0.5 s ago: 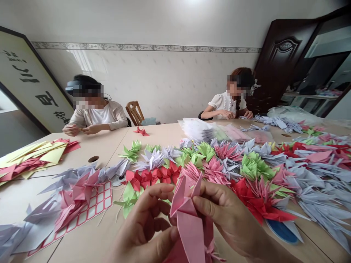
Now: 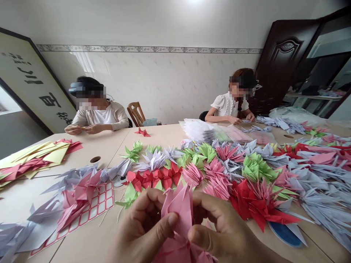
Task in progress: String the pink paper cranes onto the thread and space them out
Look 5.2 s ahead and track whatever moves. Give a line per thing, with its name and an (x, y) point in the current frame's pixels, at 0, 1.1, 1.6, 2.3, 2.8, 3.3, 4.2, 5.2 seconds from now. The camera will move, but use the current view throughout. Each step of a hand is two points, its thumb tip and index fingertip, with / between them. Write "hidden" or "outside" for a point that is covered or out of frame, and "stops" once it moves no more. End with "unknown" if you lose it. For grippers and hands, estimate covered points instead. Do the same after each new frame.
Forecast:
string of pink paper cranes: (182, 230) (184, 232) (185, 236) (181, 221) (181, 223) (183, 227) (183, 222) (183, 218)
right hand: (189, 230)/(179, 220) (190, 219)/(176, 200) (190, 214)/(191, 244) (184, 222)/(179, 182) (187, 207)/(177, 182) (186, 210)/(185, 224) (190, 205)/(185, 196) (196, 208)/(188, 203)

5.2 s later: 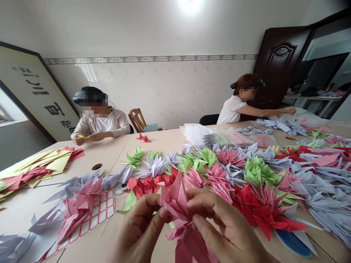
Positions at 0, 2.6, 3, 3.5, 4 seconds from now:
string of pink paper cranes: (183, 225) (183, 218) (184, 219) (186, 225) (194, 239)
left hand: (168, 207)/(171, 209) (179, 223)/(174, 204) (181, 224)/(173, 205) (180, 217)/(176, 204) (180, 217)/(174, 207)
right hand: (196, 215)/(188, 210) (185, 213)/(178, 217) (185, 211)/(179, 214) (184, 212)/(181, 218) (187, 219)/(185, 221)

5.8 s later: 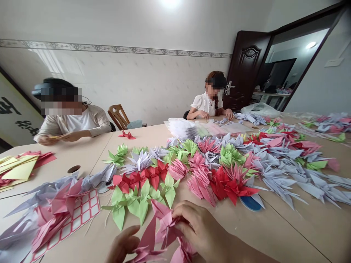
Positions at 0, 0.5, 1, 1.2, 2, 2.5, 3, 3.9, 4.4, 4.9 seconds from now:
string of pink paper cranes: (163, 237) (163, 233) (160, 235) (157, 237) (156, 239) (158, 235) (156, 239) (155, 243) stops
right hand: (181, 224)/(171, 225) (181, 216)/(176, 215) (182, 228)/(173, 229) (173, 248)/(167, 249) outside (168, 262)/(166, 231) outside outside/(156, 256) (166, 262)/(155, 248) outside/(155, 257)

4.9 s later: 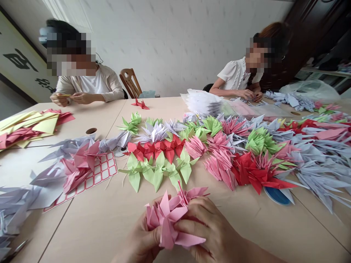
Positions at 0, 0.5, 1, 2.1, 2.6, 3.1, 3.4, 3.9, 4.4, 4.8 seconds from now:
string of pink paper cranes: (172, 218) (172, 218) (172, 218) (179, 219) (179, 225) (176, 225) (175, 224) (177, 226) stops
left hand: (174, 223)/(173, 196) (176, 226)/(175, 195) (177, 227)/(174, 197) (166, 257)/(171, 235) (179, 230)/(176, 224) (175, 224)/(165, 233) (172, 220)/(168, 219) (171, 230)/(170, 219) (171, 230)/(169, 221) (169, 220)/(167, 216)
right hand: (183, 236)/(173, 229) (180, 247)/(174, 231) (182, 252)/(174, 226) (201, 212)/(198, 210) (189, 229)/(184, 232) (187, 228)/(186, 238) (186, 242)/(185, 236) (185, 227)/(183, 203) (191, 208)/(188, 214) (200, 201)/(196, 204)

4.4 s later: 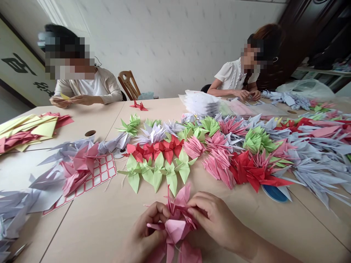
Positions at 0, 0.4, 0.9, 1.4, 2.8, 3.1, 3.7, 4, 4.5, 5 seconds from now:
left hand: (170, 229)/(168, 221) (168, 220)/(166, 215) (167, 220)/(164, 191) (168, 217)/(172, 213) (166, 216)/(166, 198) (165, 217)/(167, 203) (165, 221)/(170, 221) (170, 227)/(175, 232) (172, 225)/(174, 231) (163, 212)/(164, 215)
right hand: (190, 207)/(187, 214) (198, 200)/(194, 203) (192, 222)/(188, 226) (196, 195)/(191, 187) (188, 221)/(181, 207) (190, 216)/(185, 215) (194, 214)/(192, 213) (187, 228)/(182, 215) (187, 222)/(183, 218) (192, 220)/(180, 205)

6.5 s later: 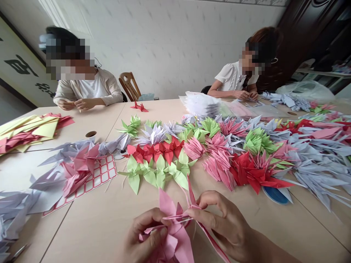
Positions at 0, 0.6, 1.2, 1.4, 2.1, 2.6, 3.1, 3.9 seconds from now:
left hand: (168, 225)/(169, 230) (163, 217)/(164, 220) (168, 221)/(169, 226) (168, 221)/(168, 225) (164, 222)/(167, 225) (166, 234)/(168, 234) (166, 224)/(168, 227) (164, 212)/(162, 217)
right hand: (205, 222)/(189, 212) (191, 214)/(182, 198) (188, 221)/(179, 215) (189, 222)/(182, 221) (203, 220)/(194, 216) (202, 239)/(194, 224) (202, 218)/(195, 215) (189, 218)/(184, 207)

